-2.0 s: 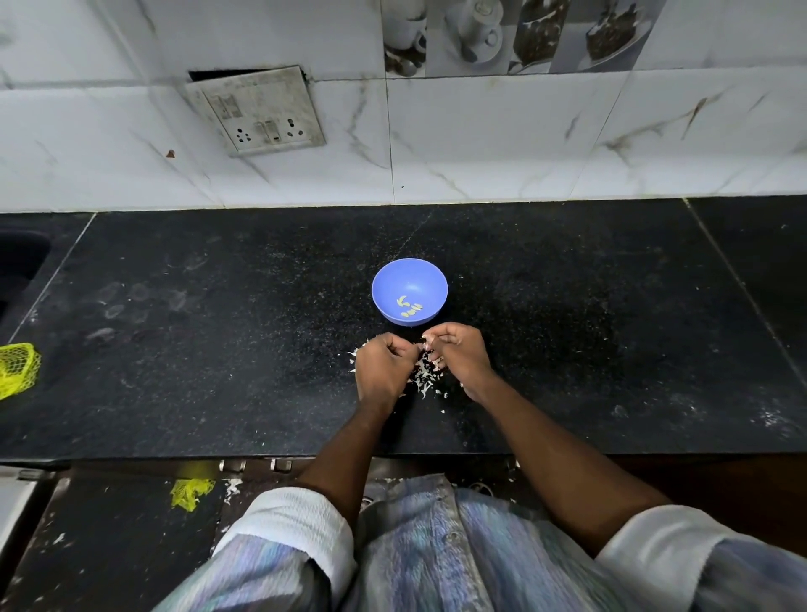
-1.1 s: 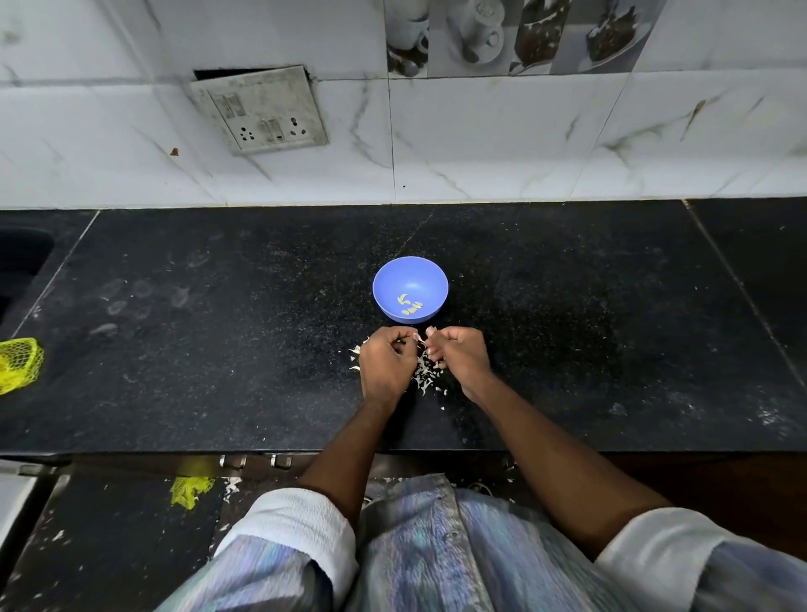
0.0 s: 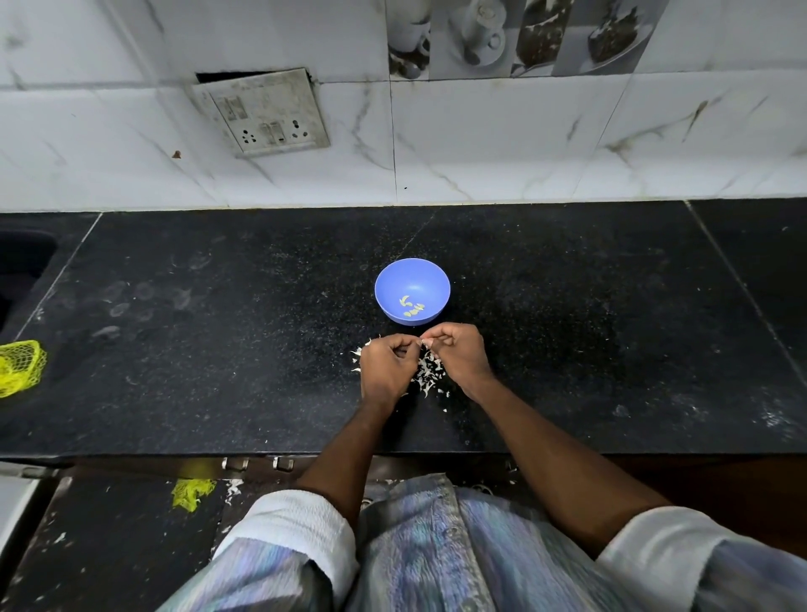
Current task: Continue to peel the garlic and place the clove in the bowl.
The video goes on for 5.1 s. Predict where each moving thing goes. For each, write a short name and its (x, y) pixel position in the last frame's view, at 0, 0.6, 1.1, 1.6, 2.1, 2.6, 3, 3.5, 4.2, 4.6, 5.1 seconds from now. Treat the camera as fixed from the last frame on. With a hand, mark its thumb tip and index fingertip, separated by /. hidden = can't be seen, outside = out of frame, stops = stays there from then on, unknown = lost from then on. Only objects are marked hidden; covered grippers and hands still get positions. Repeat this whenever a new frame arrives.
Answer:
left hand: (417, 344)/(421, 345) (417, 344)/(422, 344) (414, 349)/(410, 364) (415, 343)/(413, 361) (419, 341)/(423, 343) (418, 343)/(424, 343) (417, 341)/(417, 343) (419, 343)/(419, 344) (424, 345)/(425, 345) stops

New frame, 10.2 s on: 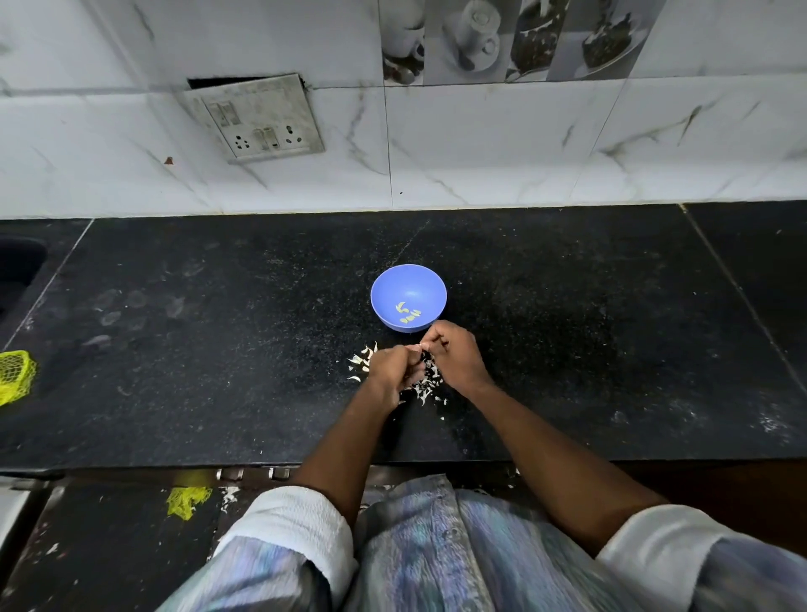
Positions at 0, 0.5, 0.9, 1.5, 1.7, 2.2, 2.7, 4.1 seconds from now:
left hand: (414, 360)/(422, 354) (402, 359)/(410, 357) (416, 358)/(423, 351) (417, 345)/(422, 348) stops

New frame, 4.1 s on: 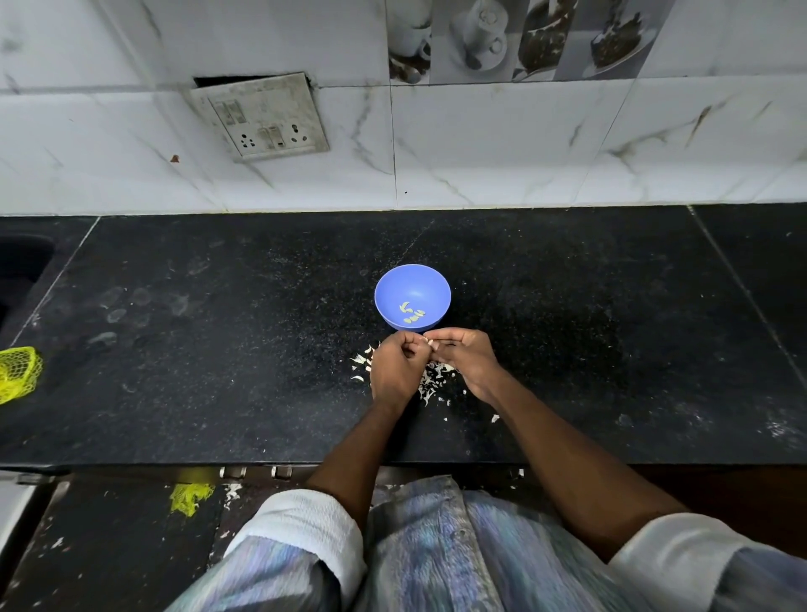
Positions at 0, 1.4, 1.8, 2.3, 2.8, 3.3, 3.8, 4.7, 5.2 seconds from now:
left hand: (423, 346)/(425, 349) (425, 352)/(424, 354) (427, 354)/(425, 361) (426, 353)/(428, 353) (422, 354)/(423, 358) (420, 354)/(423, 357) (416, 364)/(419, 360) (423, 361)/(428, 334) (409, 351)/(414, 340)
right hand: (431, 348)/(426, 339) (432, 353)/(432, 339) (431, 352)/(432, 341) (433, 352)/(430, 344) (431, 352)/(431, 346) (432, 356)/(429, 345) (442, 360)/(436, 354) (434, 351)/(432, 347) (423, 353)/(425, 346)

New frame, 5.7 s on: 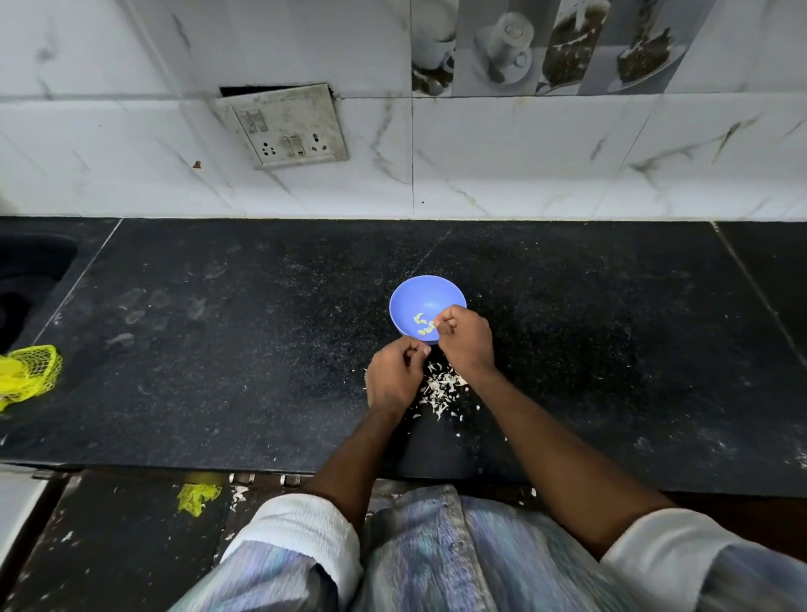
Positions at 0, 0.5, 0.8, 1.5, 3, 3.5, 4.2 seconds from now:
small garlic clove: hidden hidden (391, 359) (396, 362) (447, 375) (439, 372) (433, 361)
left hand: (421, 349)/(420, 353) (370, 374)/(388, 356) (351, 378)/(369, 362) (396, 375)/(398, 357) (450, 386)/(441, 378) (436, 374)/(437, 367) (423, 362)/(428, 352)
right hand: (441, 328)/(437, 328) (396, 357)/(389, 355) (408, 375)/(397, 364) (404, 364)/(400, 359) (452, 369)/(451, 373) (446, 379)/(441, 378) (438, 370)/(435, 365)

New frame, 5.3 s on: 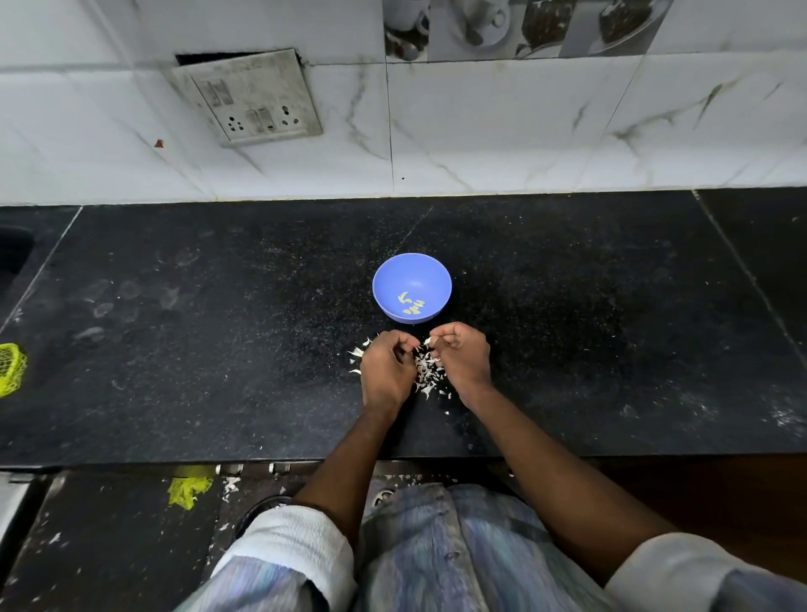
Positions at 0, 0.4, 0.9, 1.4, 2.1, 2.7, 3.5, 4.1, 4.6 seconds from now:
left hand: (402, 359)/(415, 351) (409, 359)/(415, 357) (414, 348)/(417, 346) (412, 349)/(418, 348) (413, 346)/(420, 347) (407, 337)/(411, 335) (413, 334)/(416, 334) (409, 338)/(412, 336) (412, 344)/(416, 341)
right hand: (439, 344)/(434, 338) (437, 345)/(432, 339) (427, 350)/(422, 348) (429, 349)/(422, 351) (423, 346)/(423, 352) (419, 341)/(421, 337) (423, 333)/(421, 330) (424, 335)/(420, 337) (428, 343)/(422, 344)

